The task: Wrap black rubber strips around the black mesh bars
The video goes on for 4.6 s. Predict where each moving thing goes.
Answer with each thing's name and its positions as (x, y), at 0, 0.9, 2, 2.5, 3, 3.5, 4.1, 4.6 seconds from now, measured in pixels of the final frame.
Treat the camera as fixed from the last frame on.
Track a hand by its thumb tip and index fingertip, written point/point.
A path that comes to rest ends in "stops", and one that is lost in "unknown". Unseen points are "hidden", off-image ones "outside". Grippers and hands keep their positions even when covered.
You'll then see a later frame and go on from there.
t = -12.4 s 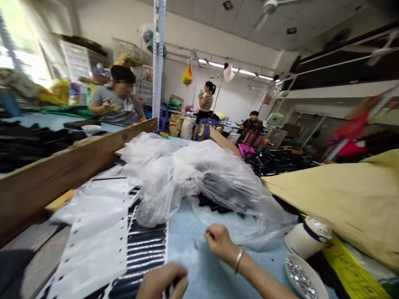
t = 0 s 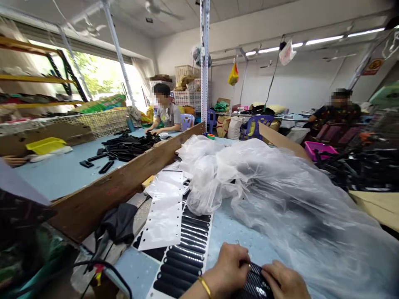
left hand: (245, 263)/(251, 266) (231, 262)/(250, 258) (229, 260)/(248, 256) (230, 259)/(248, 257) (230, 260)/(248, 256) (230, 261)/(248, 257) (230, 259)/(249, 255) (226, 258)/(246, 256)
right hand: (263, 266)/(258, 273) (284, 284)/(269, 270) (287, 277)/(277, 269) (284, 270)/(282, 278) (285, 274)/(284, 283) (288, 273)/(283, 278) (295, 283)/(279, 267) outside/(279, 273)

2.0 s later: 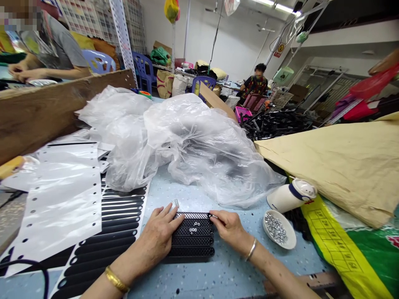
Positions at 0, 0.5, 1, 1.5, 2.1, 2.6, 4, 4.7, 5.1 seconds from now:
left hand: (166, 229)/(184, 216) (167, 227)/(185, 216) (167, 228)/(185, 216) (167, 229)/(185, 217) (167, 227)/(185, 216) (162, 229)/(182, 217) (179, 232)/(198, 222) (159, 241)/(180, 225) (149, 242)/(177, 225)
right hand: (213, 217)/(207, 215) (212, 213)/(210, 220) (213, 216)/(211, 222) (214, 214)/(211, 219) (218, 219)/(208, 214) (222, 229)/(209, 217) (211, 236)/(198, 225) (223, 232)/(210, 225) (222, 231)/(210, 229)

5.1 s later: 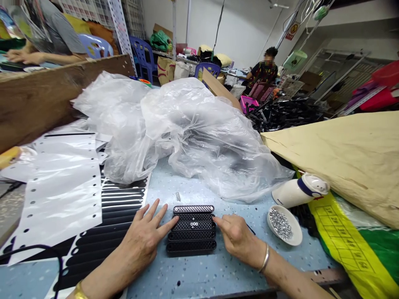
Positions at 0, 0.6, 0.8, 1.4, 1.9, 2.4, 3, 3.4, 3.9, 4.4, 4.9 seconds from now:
left hand: (150, 235)/(177, 218) (151, 235)/(178, 218) (149, 236)/(178, 219) (152, 231)/(175, 217) (151, 237)/(175, 216) (156, 236)/(174, 216) (172, 219)/(177, 221) (171, 217)/(178, 213) (172, 225)/(187, 218) (182, 225)/(182, 235) (171, 236)/(187, 226)
right hand: (224, 226)/(212, 223) (225, 229)/(211, 217) (227, 232)/(212, 219) (226, 236)/(210, 221) (226, 236)/(210, 221) (225, 235)/(210, 220) (222, 230)/(209, 221) (222, 229)/(210, 221) (213, 224)/(205, 224) (202, 225)/(200, 233) (210, 234)/(200, 228)

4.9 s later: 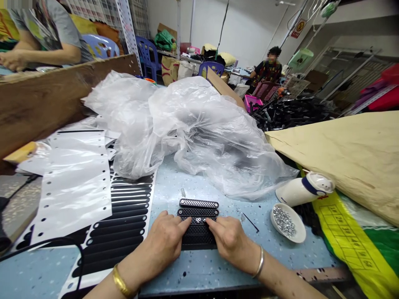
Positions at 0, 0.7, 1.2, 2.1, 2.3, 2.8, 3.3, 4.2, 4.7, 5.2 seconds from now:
left hand: (177, 229)/(192, 220) (162, 232)/(182, 221) (161, 238)/(180, 221) (160, 238)/(181, 221) (160, 238)/(180, 222) (158, 240)/(180, 221) (160, 239)/(180, 222) (164, 238)/(180, 222) (167, 241)/(181, 224) (170, 242)/(181, 224)
right hand: (215, 227)/(205, 222) (232, 235)/(218, 223) (232, 240)/(216, 224) (228, 232)/(214, 223) (227, 229)/(215, 224) (230, 227)/(215, 222) (227, 230)/(216, 222) (220, 221)/(218, 230) (218, 221)/(217, 228) (217, 219)/(219, 221)

